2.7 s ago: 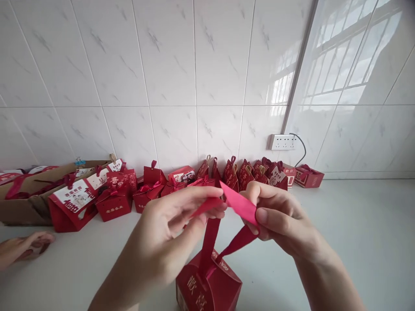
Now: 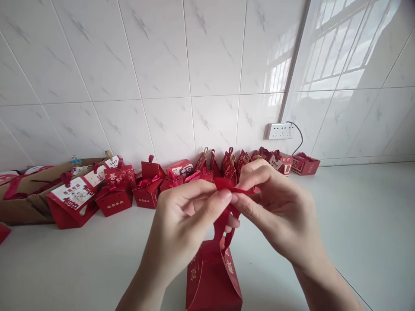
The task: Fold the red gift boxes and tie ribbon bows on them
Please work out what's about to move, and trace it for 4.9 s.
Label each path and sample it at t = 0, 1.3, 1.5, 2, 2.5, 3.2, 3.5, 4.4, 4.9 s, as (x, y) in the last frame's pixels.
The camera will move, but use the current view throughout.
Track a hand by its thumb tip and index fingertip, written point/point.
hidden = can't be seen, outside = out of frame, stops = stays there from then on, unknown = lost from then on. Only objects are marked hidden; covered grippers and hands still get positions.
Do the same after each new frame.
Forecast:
red gift box with gold lettering: (213, 278) (214, 279) (214, 278) (211, 294) (216, 292) (219, 280) (220, 280) (222, 287) (223, 295)
red satin ribbon: (226, 194) (213, 192) (212, 192) (211, 207) (217, 249) (219, 252) (220, 252) (221, 265) (220, 272)
left hand: (231, 192)/(238, 202) (211, 187)/(211, 204) (206, 186)/(208, 199) (182, 195)/(184, 203) (149, 247)/(148, 252) (145, 277)/(141, 279) (178, 258)/(179, 255) (186, 280)/(177, 307) (188, 293)/outside
right hand: (229, 197)/(238, 198) (222, 200)/(221, 191) (219, 202)/(225, 193) (246, 189)/(250, 176) (307, 245)/(309, 236) (298, 267)/(297, 256) (263, 259)/(258, 249) (249, 271)/(264, 275) (253, 278)/(261, 281)

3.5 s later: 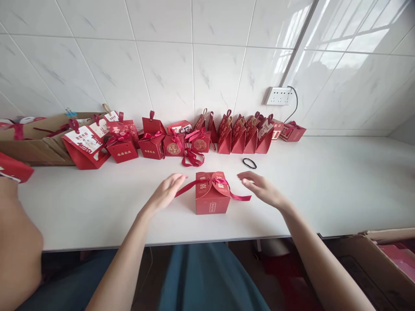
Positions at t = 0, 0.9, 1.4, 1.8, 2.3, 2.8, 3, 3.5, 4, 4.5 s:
red gift box with gold lettering: (212, 194) (213, 197) (213, 201) stops
left hand: (183, 181)/(183, 183) (190, 190)/(183, 207) (191, 196)/(186, 211) (193, 183)/(191, 197) (190, 185)/(192, 188) (194, 195)/(197, 192) (197, 186)/(196, 190) (217, 171)/(214, 173) (211, 174)/(206, 177) (212, 182)/(212, 186)
right hand: (242, 181)/(240, 181) (232, 185)/(241, 191) (234, 189)/(238, 194) (222, 184)/(222, 189) (212, 179)/(206, 180) (211, 181)/(210, 180) (210, 181)/(210, 180) (213, 183)/(209, 186) (210, 180)/(209, 182) (212, 179)/(211, 181)

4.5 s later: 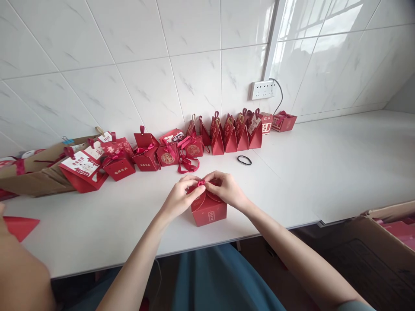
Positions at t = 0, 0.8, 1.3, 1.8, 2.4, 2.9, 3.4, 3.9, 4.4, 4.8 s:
red gift box with gold lettering: (209, 206) (215, 196) (214, 184) (213, 179) (213, 179) (214, 179) (215, 180) (216, 181) (215, 182) (219, 184)
red satin ribbon: (201, 184) (209, 175) (210, 169) (210, 173) (211, 171) (211, 171) (212, 173) (213, 172) (214, 174) (220, 176)
left hand: (204, 186)/(205, 190) (205, 171)/(209, 175) (202, 166)/(204, 169) (200, 174)/(200, 180) (204, 172)/(200, 181) (205, 174)/(205, 176) (204, 172)/(202, 179) (202, 173)/(201, 181) (202, 174)/(199, 183) (204, 179)/(195, 162)
right hand: (203, 183)/(203, 185) (213, 177)/(212, 178) (217, 165)/(216, 169) (224, 168)/(221, 173) (215, 171)/(221, 176) (213, 167)/(220, 176) (220, 168)/(222, 173) (223, 166)/(227, 174) (225, 171)/(232, 175) (234, 155)/(237, 168)

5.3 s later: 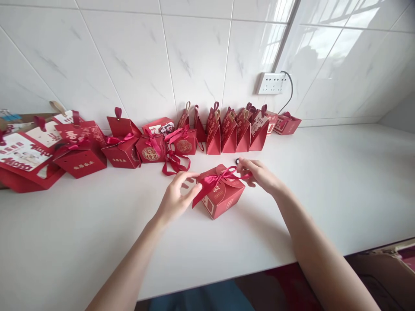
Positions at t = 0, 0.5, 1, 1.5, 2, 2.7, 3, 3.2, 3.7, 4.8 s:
red gift box with gold lettering: (219, 192) (217, 205) (218, 210) (205, 214) (205, 213) (204, 206) stops
red satin ribbon: (218, 179) (220, 190) (217, 195) (206, 200) (211, 201) (208, 195) (208, 195) (207, 195) (207, 196) (204, 193)
left hand: (201, 183)/(198, 176) (201, 185)/(200, 190) (204, 204)/(197, 222) (177, 308)/(178, 308) (211, 201)/(212, 200) (207, 187)/(213, 190) (206, 189)/(211, 191) (206, 188)/(212, 190) (206, 188)/(211, 190) (186, 188)/(173, 206)
right hand: (236, 158)/(240, 173) (253, 165)/(246, 181) (235, 229)/(212, 177) (234, 207)/(215, 176) (227, 216)/(235, 221) (223, 213)/(239, 217) (223, 220)/(237, 221) (223, 219)/(233, 227) (228, 223)/(241, 230) (216, 183)/(229, 198)

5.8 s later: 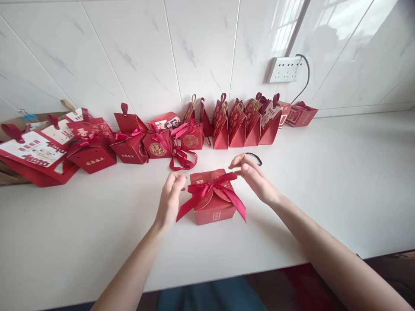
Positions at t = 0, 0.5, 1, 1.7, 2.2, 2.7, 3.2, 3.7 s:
red gift box with gold lettering: (213, 199) (213, 201) (213, 202) (214, 202) (216, 203) (223, 206) (269, 253) (384, 251)
red satin ribbon: (212, 186) (213, 186) (213, 187) (214, 187) (216, 189) (220, 208) (279, 280) (389, 242)
left hand: (183, 176)/(186, 183) (202, 194)/(200, 170) (200, 207)/(196, 165) (196, 184)/(188, 196) (193, 183)/(197, 199) (206, 214)/(200, 229) unknown
right hand: (241, 163)/(235, 169) (224, 185)/(218, 184) (225, 185)/(218, 182) (228, 175)/(238, 185) (238, 179)/(234, 181) (230, 228)/(249, 176) (271, 282)/(374, 247) (391, 306)/outside

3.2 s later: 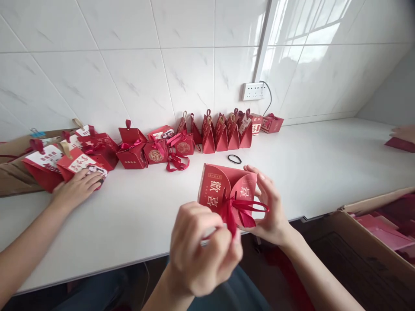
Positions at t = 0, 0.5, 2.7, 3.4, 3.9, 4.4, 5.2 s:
red gift box with gold lettering: (227, 197) (293, 195) outside hidden hidden hidden hidden
red satin ribbon: (230, 207) (294, 190) outside hidden hidden hidden hidden
triangular red gift box with couple picture: (82, 168) (82, 168) (82, 168) (82, 168) (82, 168) (82, 168) (92, 160)
left hand: (225, 226)/(228, 241) (239, 195)/(231, 208) (251, 221)/(253, 205) unknown
right hand: (232, 219)/(259, 175) (295, 222)/(336, 175) outside (257, 179)/(249, 180) (195, 189)/(190, 193) stops

